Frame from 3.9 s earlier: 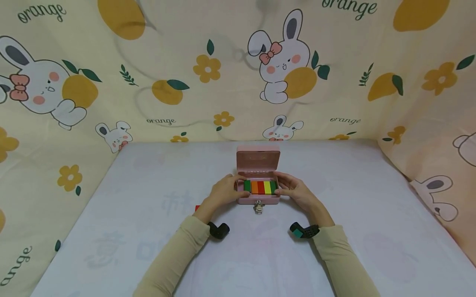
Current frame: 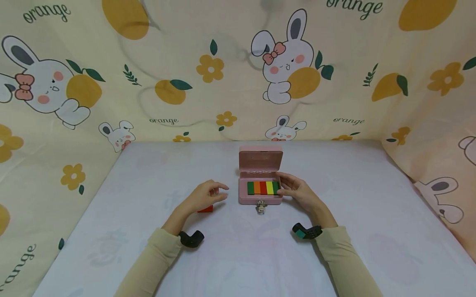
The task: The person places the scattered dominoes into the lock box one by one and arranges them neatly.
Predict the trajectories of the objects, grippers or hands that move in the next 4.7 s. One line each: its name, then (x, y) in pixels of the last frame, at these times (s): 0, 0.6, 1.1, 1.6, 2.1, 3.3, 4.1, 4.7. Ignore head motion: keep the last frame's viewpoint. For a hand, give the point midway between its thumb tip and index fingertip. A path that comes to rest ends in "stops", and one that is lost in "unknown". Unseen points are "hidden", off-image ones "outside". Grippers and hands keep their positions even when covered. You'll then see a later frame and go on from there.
red domino: (206, 210) (206, 210) (206, 210) (207, 212) (206, 213) (208, 211) (215, 199) (220, 195)
left hand: (231, 193) (221, 198) (215, 198) (212, 209) (210, 212) (212, 212) (221, 201) (226, 196)

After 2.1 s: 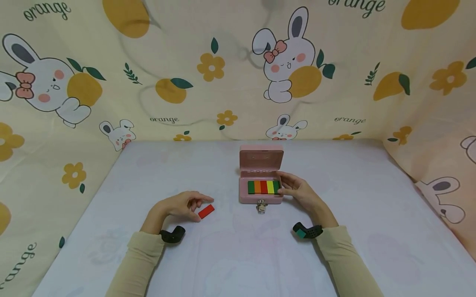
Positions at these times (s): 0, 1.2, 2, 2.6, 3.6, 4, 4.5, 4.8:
red domino: (206, 212) (209, 210) (216, 198) (221, 193) (230, 187) (233, 183) (237, 182) (240, 181)
left hand: (211, 211) (213, 211) (221, 200) (226, 195) (235, 188) (238, 185) (242, 183) (245, 183)

